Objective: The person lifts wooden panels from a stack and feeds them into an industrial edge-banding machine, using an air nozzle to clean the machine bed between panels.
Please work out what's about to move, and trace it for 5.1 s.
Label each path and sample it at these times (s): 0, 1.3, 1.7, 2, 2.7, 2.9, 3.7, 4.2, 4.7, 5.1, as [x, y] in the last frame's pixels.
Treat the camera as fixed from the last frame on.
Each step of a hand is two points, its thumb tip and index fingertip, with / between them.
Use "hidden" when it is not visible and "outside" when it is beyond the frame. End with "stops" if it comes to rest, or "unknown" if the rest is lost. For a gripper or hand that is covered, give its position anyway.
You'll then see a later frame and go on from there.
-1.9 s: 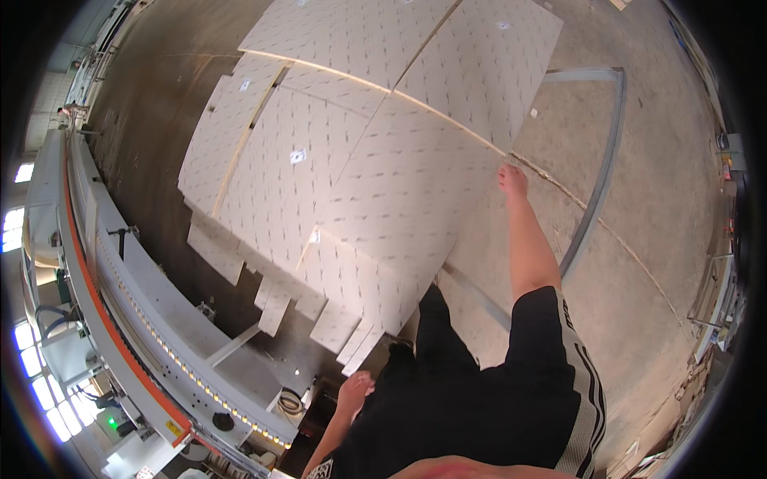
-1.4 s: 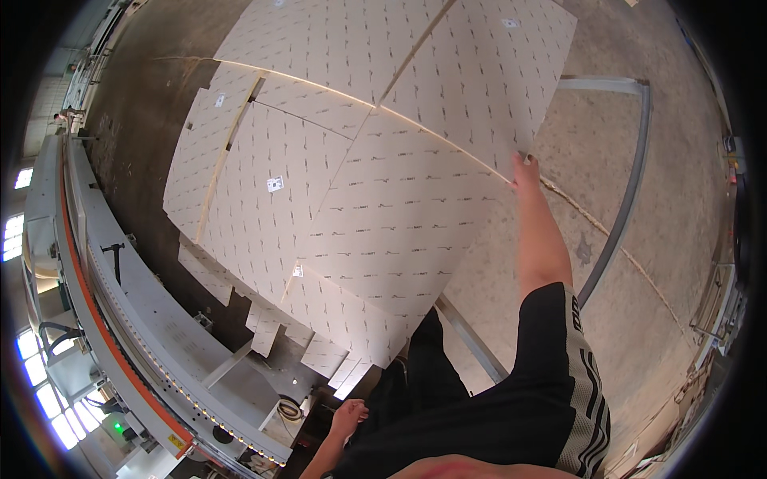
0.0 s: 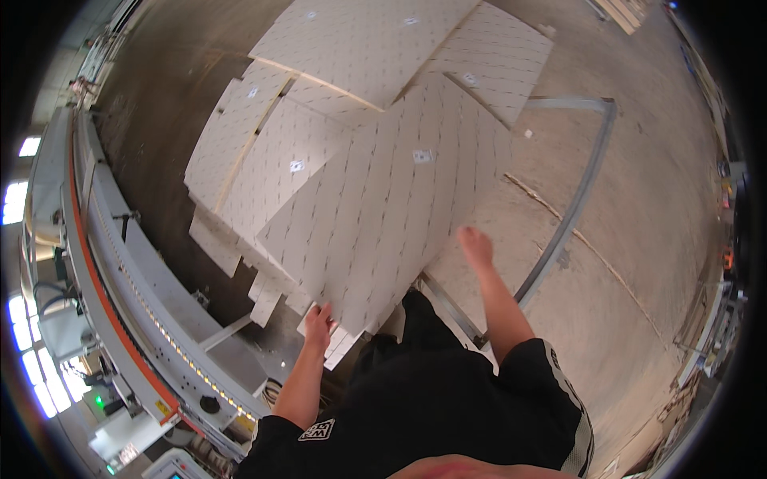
large beige wooden panel: [389, 204] [253, 423] [249, 452] [276, 393] [281, 386] [279, 393] [269, 421] [262, 440] [268, 458] [270, 466]
air blow gun with long nozzle: hidden hidden outside outside outside outside [276, 468] [344, 418] [348, 459] outside
left hand: [328, 304]/[327, 312] [267, 436]/[276, 433] [261, 447]/[258, 447] [260, 461]/[258, 461] outside outside [290, 467]/[298, 469] [349, 435]/[344, 432] [371, 465]/[370, 465] outside
right hand: [461, 229]/[463, 231] [386, 279]/[395, 273] [354, 331]/[367, 318] [355, 326]/[369, 309] [369, 329]/[386, 307] [364, 330]/[381, 313] [356, 350]/[371, 329] [375, 327]/[379, 331] [361, 336]/[367, 336] [356, 343]/[365, 337]

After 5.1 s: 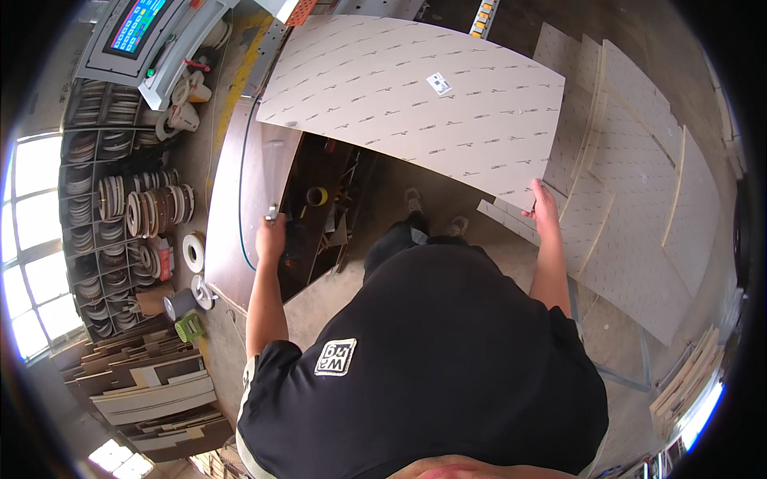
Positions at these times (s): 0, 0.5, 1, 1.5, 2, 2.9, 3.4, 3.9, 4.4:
large beige wooden panel: [413, 98] [412, 97] [376, 98] [372, 78] [336, 66] [346, 92] [499, 108] stops
air blow gun with long nozzle: [274, 192] [404, 249] [251, 185] [399, 212] [315, 125] [317, 111] [426, 240] [446, 201] [381, 211]
left hand: [282, 216]/[273, 222] [374, 270]/[361, 260] [272, 202]/[274, 208] [373, 233]/[369, 225] [343, 152]/[343, 146] [344, 142]/[348, 136] [392, 237]/[381, 223] [410, 210]/[401, 196] [356, 218]/[353, 205]
right hand: [535, 179]/[526, 183] [525, 205]/[525, 200] [542, 172]/[533, 182] [541, 176]/[535, 186] [521, 178]/[527, 185] [514, 176]/[522, 176] [555, 263]/[546, 255] [517, 287]/[509, 281] [462, 185]/[451, 183]

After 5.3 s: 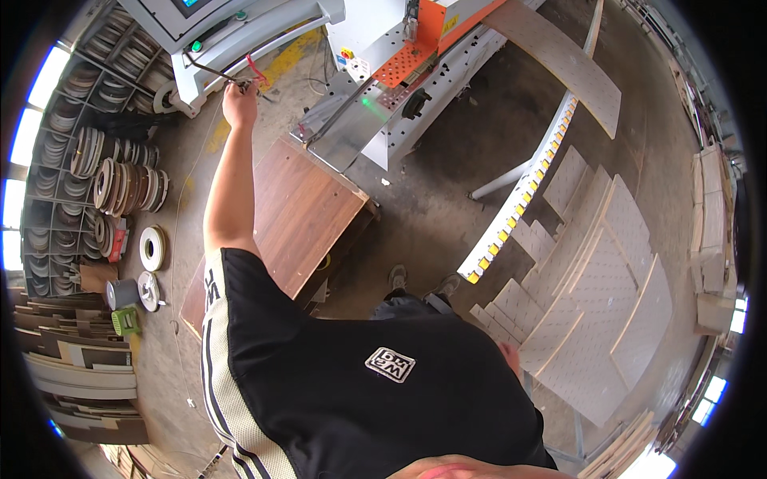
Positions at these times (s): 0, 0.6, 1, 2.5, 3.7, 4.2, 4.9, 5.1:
short beige wooden panel: [587, 293] [587, 293] [587, 293] [601, 259] [581, 247] [468, 215] [433, 189] [434, 189]
air blow gun with long nozzle: [230, 79] [253, 69] [253, 69] [253, 69] [253, 69] [253, 69] [252, 76] [253, 77]
left hand: [257, 81]/[248, 88] [339, 101]/[337, 99] [527, 252]/[526, 251] [577, 204]/[576, 192] [503, 186]/[496, 199] [359, 162]/[355, 175] [279, 77]/[274, 82] [274, 78]/[268, 83]
right hand: [496, 345]/[498, 341] [477, 356]/[474, 355] [488, 362]/[479, 364] [556, 270]/[544, 269] [591, 338]/[583, 331] [522, 308]/[508, 304] [497, 292]/[486, 294] [498, 292]/[486, 294]

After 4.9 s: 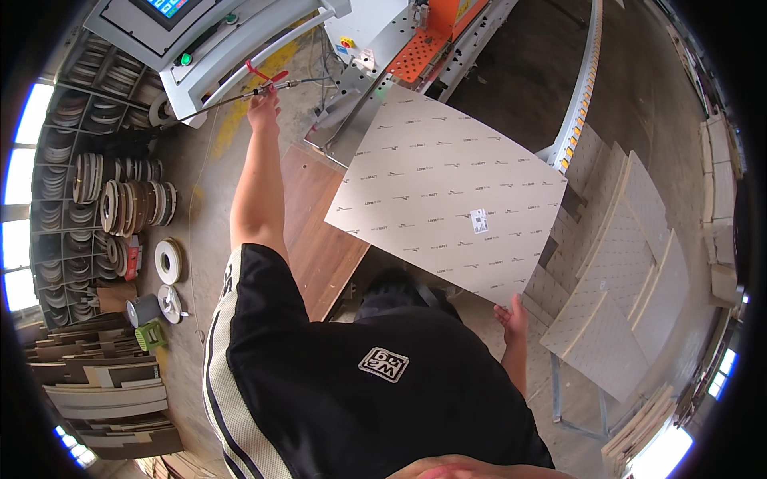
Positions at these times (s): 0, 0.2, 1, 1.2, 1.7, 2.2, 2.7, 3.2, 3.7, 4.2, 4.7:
short beige wooden panel: [449, 194] [451, 194] [478, 231] [485, 237] [504, 248] [514, 256] [490, 246] [479, 242] [475, 243] [487, 237] [470, 221]
air blow gun with long nozzle: [246, 96] [248, 97] [269, 233] [261, 268] [346, 199] [384, 239] [309, 297] [397, 343] [315, 270] [401, 322] [384, 242]
left hand: [276, 91]/[271, 96] [270, 93]/[265, 99] [259, 257]/[249, 263] [252, 292]/[242, 296] [343, 228]/[333, 224] [379, 265]/[373, 262] [317, 316]/[309, 316] [373, 360]/[363, 350] [331, 280]/[330, 286] [373, 334]/[365, 331] [394, 271]/[395, 265]
right hand: [516, 295]/[505, 295] [517, 295]/[505, 296] [510, 287]/[503, 285] [510, 285]/[503, 282] [510, 287]/[503, 285] [510, 285]/[502, 283] [521, 276]/[506, 279] [518, 275]/[506, 279] [523, 276]/[510, 281] [511, 284]/[511, 280] [482, 298]/[513, 275]

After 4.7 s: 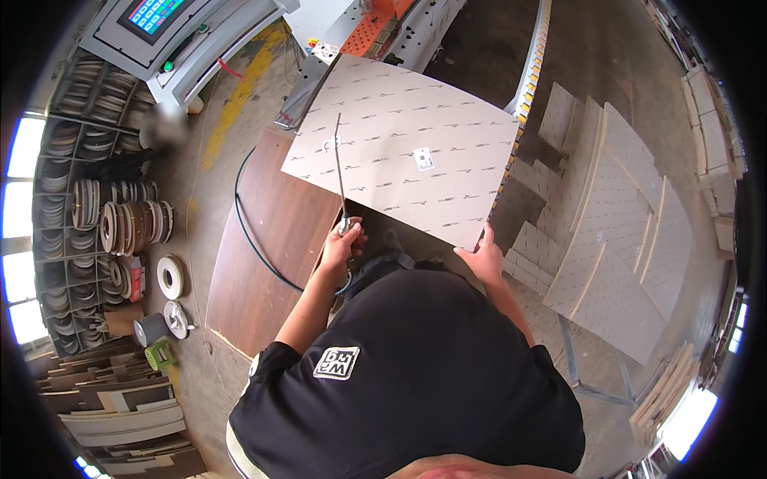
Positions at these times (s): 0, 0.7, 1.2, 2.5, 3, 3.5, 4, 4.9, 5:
short beige wooden panel: [405, 146] [413, 124] [429, 84] outside stops
air blow gun with long nozzle: [342, 194] [357, 156] [371, 159] [544, 222] [539, 289] [516, 223] [303, 98] [180, 74] [181, 85]
left hand: [360, 227]/[361, 223] [371, 206]/[374, 200] [366, 214]/[365, 207] [470, 216]/[468, 201] [468, 267]/[463, 253] [447, 238]/[440, 225] [329, 128]/[323, 117] [193, 86]/[184, 88] [208, 88]/[202, 90]
right hand: [459, 251]/[488, 223] [463, 224]/[492, 198] [479, 174]/[505, 150] [468, 336]/[458, 339] [551, 312]/[544, 308] [563, 200]/[544, 187] [460, 149]/[452, 133] [499, 246]/[498, 248] [497, 239]/[496, 241]

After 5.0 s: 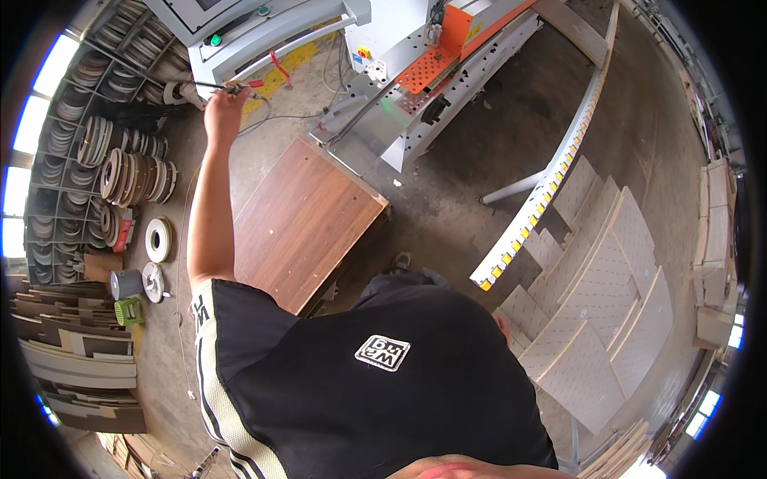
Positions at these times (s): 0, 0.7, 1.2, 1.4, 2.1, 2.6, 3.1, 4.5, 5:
long beige wooden panel: [581, 376] [581, 376] [581, 376] [581, 376] [584, 374] [581, 373] [586, 374] [553, 308] [531, 284]
air blow gun with long nozzle: [218, 86] [310, 101] [403, 129] hidden hidden hidden hidden hidden hidden
left hand: [247, 89]/[240, 88] [303, 85]/[294, 98] [520, 244]/[514, 248] [516, 302]/[512, 303] [568, 310]/[574, 304] [563, 309]/[564, 303] [544, 334]/[537, 333] [422, 170]/[416, 158] [455, 253]/[465, 231]
right hand: [494, 317]/[492, 317] [480, 354]/[475, 355] [484, 358]/[476, 359] [507, 361]/[499, 361] [521, 365]/[513, 367] [514, 375]/[502, 370] [520, 367]/[510, 363] [505, 349]/[491, 344] [534, 372]/[527, 365]

